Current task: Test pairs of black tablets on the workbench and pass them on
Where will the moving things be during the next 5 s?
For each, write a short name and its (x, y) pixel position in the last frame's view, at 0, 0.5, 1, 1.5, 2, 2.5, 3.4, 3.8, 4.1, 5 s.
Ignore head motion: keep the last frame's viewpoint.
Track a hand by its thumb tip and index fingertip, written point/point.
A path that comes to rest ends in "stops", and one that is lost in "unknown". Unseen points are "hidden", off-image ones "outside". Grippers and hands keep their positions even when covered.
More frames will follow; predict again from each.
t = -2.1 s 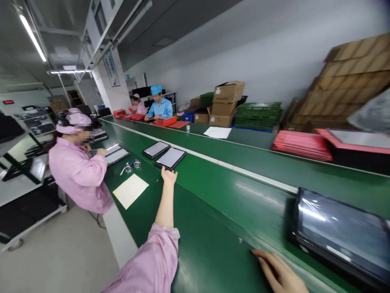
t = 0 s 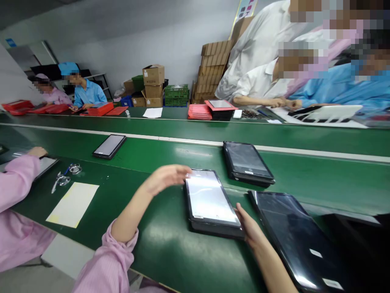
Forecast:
black tablet with corner label: (211, 200) (219, 219) (219, 221) (225, 247) stops
black tablet with center label: (110, 146) (113, 146) (122, 146) (155, 185) (170, 222) stops
left hand: (177, 169)/(186, 168) (103, 159)/(110, 154) (122, 155)/(124, 156) (155, 225)/(157, 215) (153, 285)/(166, 284) (150, 166)/(158, 167) (148, 198)/(155, 179) (155, 201)/(154, 173) (146, 215)/(153, 179) (149, 207)/(147, 171)
right hand: (229, 202)/(218, 207) (252, 226)/(233, 222) (258, 234)/(234, 224) (274, 272)/(240, 254) (241, 216)/(230, 204) (244, 197)/(222, 190) (243, 216)/(224, 212) (239, 216)/(222, 216) (213, 243)/(204, 247) (230, 225)/(217, 230)

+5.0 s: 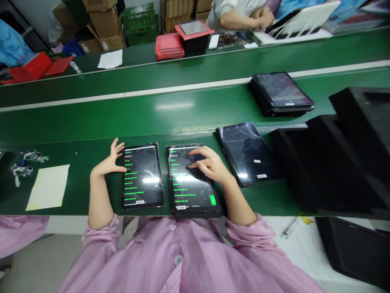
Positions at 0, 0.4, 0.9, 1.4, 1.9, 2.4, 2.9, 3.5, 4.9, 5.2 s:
left hand: (127, 169)/(117, 137) (130, 175)/(125, 141) (130, 158)/(128, 137) (152, 152)/(156, 144) (151, 154)/(154, 139) (152, 143)/(155, 138) (158, 138)/(156, 146) (160, 147)/(163, 146) (145, 172)/(156, 141) (150, 151)/(155, 133)
right hand: (197, 161)/(188, 168) (189, 168)/(183, 175) (213, 145)/(196, 149) (204, 146)/(192, 145) (202, 149)/(192, 154) (206, 145)/(195, 150) (212, 142)/(198, 145) (206, 141)/(201, 146) (191, 163)/(191, 140) (197, 177)/(195, 139)

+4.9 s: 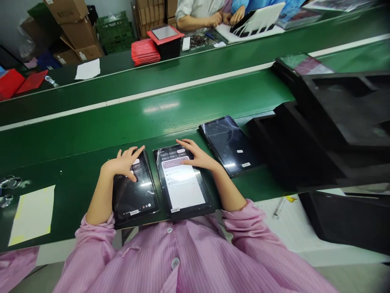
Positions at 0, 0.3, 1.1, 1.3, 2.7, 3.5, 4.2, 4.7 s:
left hand: (136, 180)/(143, 147) (138, 158)/(141, 139) (133, 178)/(145, 148) (135, 157)/(142, 142) (136, 175)/(147, 163) (136, 173)/(146, 160) (137, 174)/(136, 153) (138, 174)/(137, 150)
right hand: (180, 163)/(177, 141) (187, 177)/(180, 140) (185, 175)/(180, 140) (184, 169)/(181, 138) (193, 162)/(195, 158) (193, 162)/(193, 155) stops

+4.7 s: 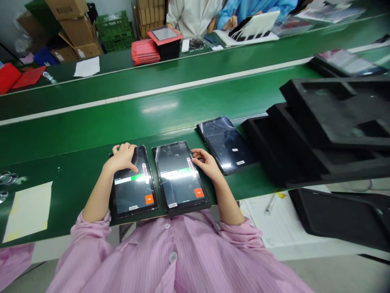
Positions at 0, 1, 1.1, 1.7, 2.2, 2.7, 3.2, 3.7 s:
dark-screen tablet with two stickers: (225, 145) (225, 145) (225, 145) (225, 145) (230, 142) (234, 142) (240, 144) (240, 144)
left hand: (137, 170)/(137, 148) (104, 151)/(111, 148) (114, 155)/(115, 152) (115, 153)/(110, 151) (81, 154)/(86, 151) (78, 158)/(87, 155) (109, 174)/(106, 163) (119, 201)/(109, 179)
right hand: (191, 159)/(191, 153) (191, 159)/(191, 153) (191, 159)/(191, 152) (191, 159)/(191, 153) (202, 139)/(203, 131) (209, 137)/(205, 133) (192, 177)/(186, 171) (175, 210)/(171, 200)

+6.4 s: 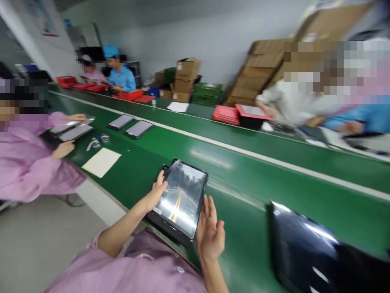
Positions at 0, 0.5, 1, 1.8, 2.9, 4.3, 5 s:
black tablet with corner label: (181, 198) (162, 189) (200, 166) (255, 157) stops
black tablet in clear film: (139, 129) (139, 129) (139, 129) (150, 128) (190, 173) (202, 188) (196, 195)
black tablet in clear film: (121, 122) (121, 122) (121, 122) (121, 122) (121, 122) (121, 122) (147, 128)
left hand: (167, 180)/(164, 171) (147, 182)/(156, 181) (173, 159)/(177, 158) (138, 139)/(143, 136) (185, 195)/(187, 195) (190, 186)/(187, 164) (133, 134)/(141, 132)

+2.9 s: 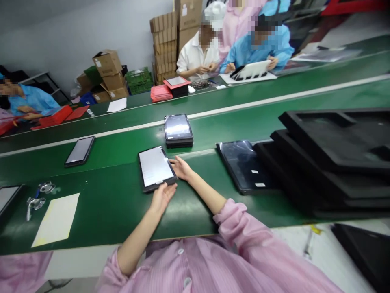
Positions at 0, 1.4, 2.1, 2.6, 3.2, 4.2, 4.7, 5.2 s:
black tablet in clear film: (156, 168) (172, 175) (175, 181) (174, 179) (185, 178) stops
black tablet in clear film: (80, 151) (80, 151) (98, 149) (101, 148) (131, 167) (153, 191) stops
left hand: (167, 185)/(169, 183) (166, 176)/(153, 158) (85, 164)/(93, 155) (99, 153)/(98, 155) (138, 181)/(131, 179) (154, 220)/(146, 206) (153, 218)/(145, 201) (154, 217)/(145, 196)
right hand: (175, 156)/(170, 160) (187, 164)/(183, 164) (186, 165)/(183, 166) (184, 163)/(181, 164) (193, 165)/(193, 167) (200, 160)/(194, 161) (185, 181)/(182, 186) (190, 174)/(184, 177)

